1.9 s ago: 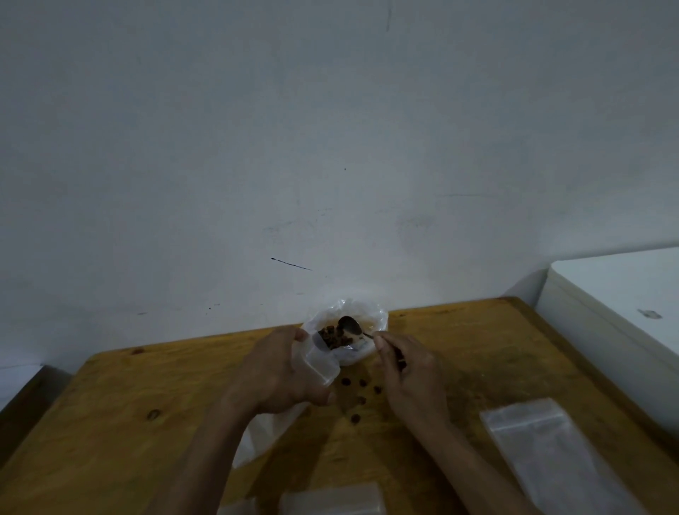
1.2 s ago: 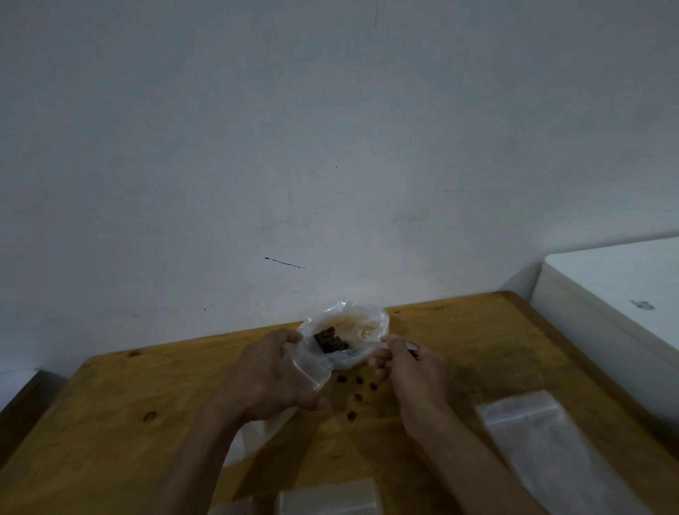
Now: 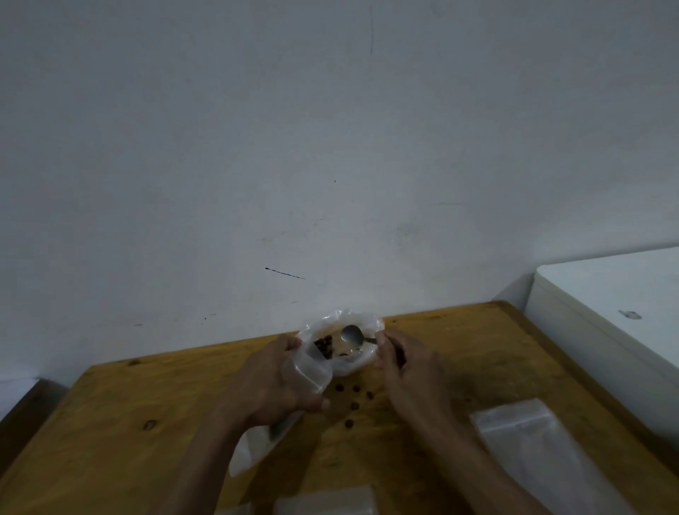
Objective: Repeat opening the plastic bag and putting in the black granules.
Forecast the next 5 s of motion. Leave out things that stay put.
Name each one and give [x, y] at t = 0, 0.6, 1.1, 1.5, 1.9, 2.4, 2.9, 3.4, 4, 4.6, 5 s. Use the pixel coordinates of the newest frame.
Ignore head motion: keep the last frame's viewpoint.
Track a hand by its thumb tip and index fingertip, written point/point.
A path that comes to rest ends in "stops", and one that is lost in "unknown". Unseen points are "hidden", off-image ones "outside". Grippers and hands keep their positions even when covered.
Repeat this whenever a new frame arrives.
metal spoon: [371, 340] [365, 353] [377, 344] [363, 343] [341, 356] [363, 340] [361, 351] [359, 320] [356, 314] [375, 357] [375, 357]
frosted zip bag: [276, 418] [272, 412] [271, 415] [270, 418] [272, 419] [269, 419] [266, 415] [266, 409] [257, 412] [254, 416] [276, 421]
left hand: [330, 401]/[301, 332] [322, 400]/[304, 335] [323, 406]/[300, 335] [324, 401]/[299, 341] [320, 393]/[299, 338] [324, 407]/[298, 339] [320, 402]/[297, 339] [315, 391]/[282, 330] [306, 391]/[247, 323] [295, 388]/[243, 329] [302, 388]/[256, 324]
right hand: [381, 338]/[370, 341] [382, 347]/[372, 347] [401, 336]/[392, 335] [386, 331]/[376, 336] [356, 347]/[345, 347] [380, 331]/[370, 341] [383, 345]/[373, 342] [394, 310]/[383, 311] [387, 303]/[373, 305] [401, 355]/[419, 322] [289, 385]/[284, 349]

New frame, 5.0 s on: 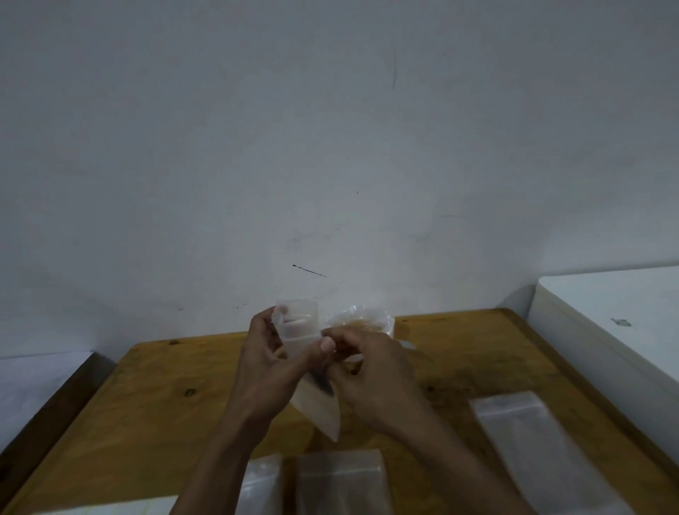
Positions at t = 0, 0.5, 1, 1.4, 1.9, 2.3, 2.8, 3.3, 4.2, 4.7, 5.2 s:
frosted zip bag: [311, 372] [324, 346] [325, 378] [332, 415] [332, 447] outside [338, 488] stops
frosted zip bag: [543, 457] [543, 457] [543, 457] [543, 457] [543, 457] [543, 457] [543, 457] [521, 466] [404, 366] [300, 359] [319, 339]
left hand: [331, 349]/[292, 304] [283, 323]/[291, 312] [303, 340]/[308, 334] [315, 372]/[318, 374] [294, 395]/[300, 405] [320, 480]/[297, 453] [367, 439]/[338, 403] [512, 427]/[479, 394] [405, 306]/[383, 303] [296, 310]/[303, 331] [313, 320]/[321, 348]
right hand: [318, 351]/[314, 324] [342, 324]/[337, 315] [330, 336]/[332, 329] [329, 365]/[329, 367] [347, 394]/[349, 418] [360, 468]/[370, 455] [405, 427]/[419, 400] [512, 417]/[543, 405] [443, 307]/[447, 307] [304, 328]/[303, 318] [341, 325]/[334, 335]

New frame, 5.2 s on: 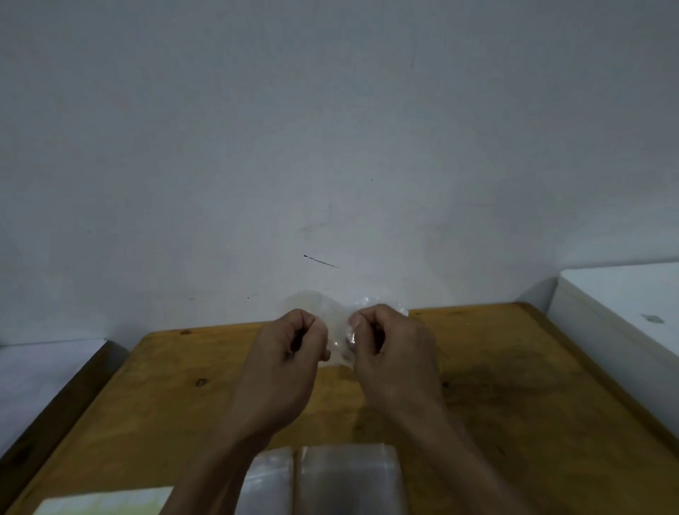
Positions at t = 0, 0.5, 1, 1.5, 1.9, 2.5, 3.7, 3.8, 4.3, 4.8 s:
metal spoon: [395, 338] [395, 338] [395, 338] [395, 338] [395, 338] [395, 338] [399, 320] [399, 319] [394, 318] [400, 322]
frosted zip bag: [331, 331] [348, 349] [334, 366] [332, 374] [334, 381] [335, 389] [307, 380] [306, 384] [307, 391] [307, 395]
rolled-down plastic bag of granules: [377, 306] [377, 306] [377, 306] [377, 306] [377, 306] [377, 306] [371, 322] stops
left hand: [325, 311]/[334, 341] [331, 341]/[320, 365] [362, 408]/[332, 308] [365, 415]/[336, 309] [357, 419]/[349, 317] [364, 435]/[359, 349] [363, 372]/[333, 323] [360, 371]/[334, 322] [360, 377]/[338, 329] [370, 375]/[338, 325]
right hand: [354, 317]/[347, 327] [364, 335]/[362, 336] [340, 349]/[336, 334] [332, 387]/[329, 330] [349, 365]/[338, 372] [349, 388]/[325, 365] [408, 317]/[403, 316] [407, 313]/[401, 314] [401, 315]/[398, 317] [416, 313]/[407, 314]

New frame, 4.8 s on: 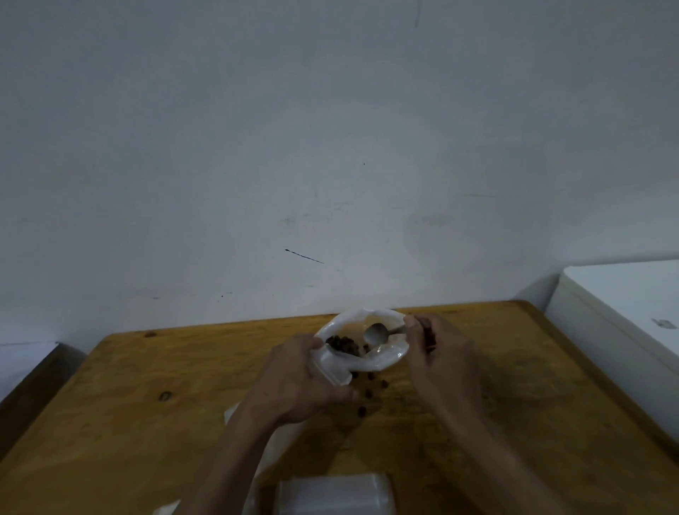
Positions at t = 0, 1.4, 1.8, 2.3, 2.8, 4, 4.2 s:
metal spoon: [396, 331] [409, 342] [366, 351] [405, 331] [408, 349] [395, 353] [404, 347]
rolled-down plastic bag of granules: [363, 339] [376, 342] stops
right hand: [413, 320]/[403, 321] [435, 330]/[425, 333] [376, 326]/[362, 325] [415, 323]/[406, 323] [434, 332]/[422, 347] [416, 349]/[406, 349] [430, 341]/[420, 339]

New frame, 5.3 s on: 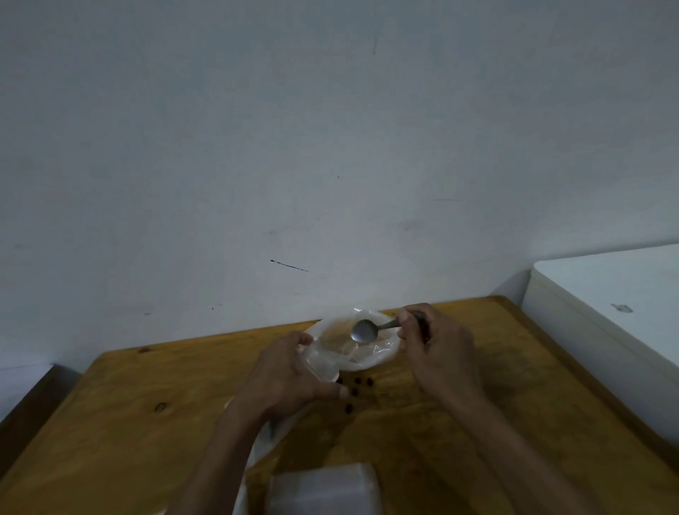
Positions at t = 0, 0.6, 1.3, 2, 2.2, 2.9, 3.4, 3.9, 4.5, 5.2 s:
metal spoon: [389, 325] [384, 347] [358, 363] [371, 355] [373, 355] [391, 332] [359, 324] [316, 333] [432, 313] [421, 348]
frosted zip bag: [278, 420] [271, 424] [278, 422] [272, 425] [270, 425] [273, 417] [270, 413] [268, 409] [263, 397] [286, 394]
left hand: [349, 391]/[314, 332] [343, 396]/[311, 345] [347, 390]/[316, 337] [336, 397]/[313, 344] [336, 399]/[312, 347] [344, 388]/[303, 338] [329, 386]/[292, 323] [311, 373]/[263, 322] [301, 370]/[255, 317] [330, 371]/[278, 312]
right hand: [405, 315]/[395, 317] [407, 330]/[398, 339] [381, 360]/[369, 356] [393, 349]/[384, 347] [395, 347]/[386, 347] [419, 324]/[409, 325] [396, 309]/[383, 310] [343, 316]/[331, 319] [458, 317]/[442, 326] [432, 362]/[432, 375]

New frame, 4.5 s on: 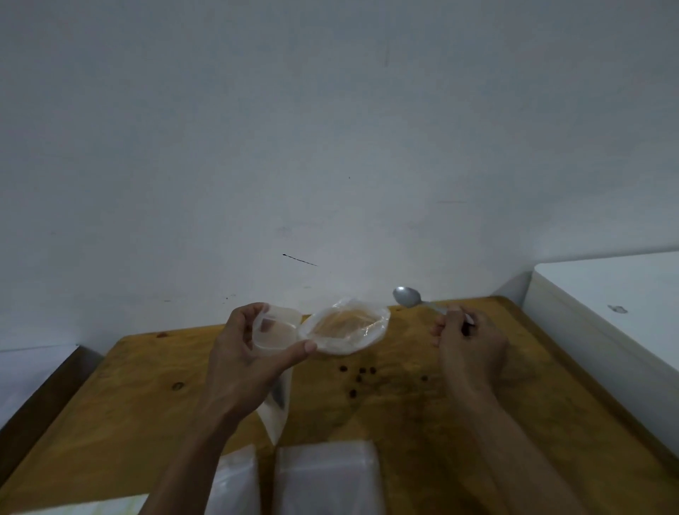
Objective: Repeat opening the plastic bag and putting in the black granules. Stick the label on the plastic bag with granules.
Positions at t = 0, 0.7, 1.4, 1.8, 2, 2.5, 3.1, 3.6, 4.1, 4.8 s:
metal spoon: [433, 306] [421, 339] [420, 336] stops
frosted zip bag: [276, 374] [297, 370] [347, 352] [341, 402] [305, 441] outside outside outside outside outside
left hand: [311, 349]/[269, 303] [337, 350]/[291, 298] [308, 323]/[311, 317] [315, 355]/[322, 356] [272, 384]/[280, 380] outside outside outside outside outside
right hand: [457, 310]/[442, 317] [432, 353]/[432, 365] [370, 331]/[364, 325] [339, 357]/[339, 344] [302, 377]/[299, 373] [6, 507]/[17, 501] [49, 501]/outside outside outside outside

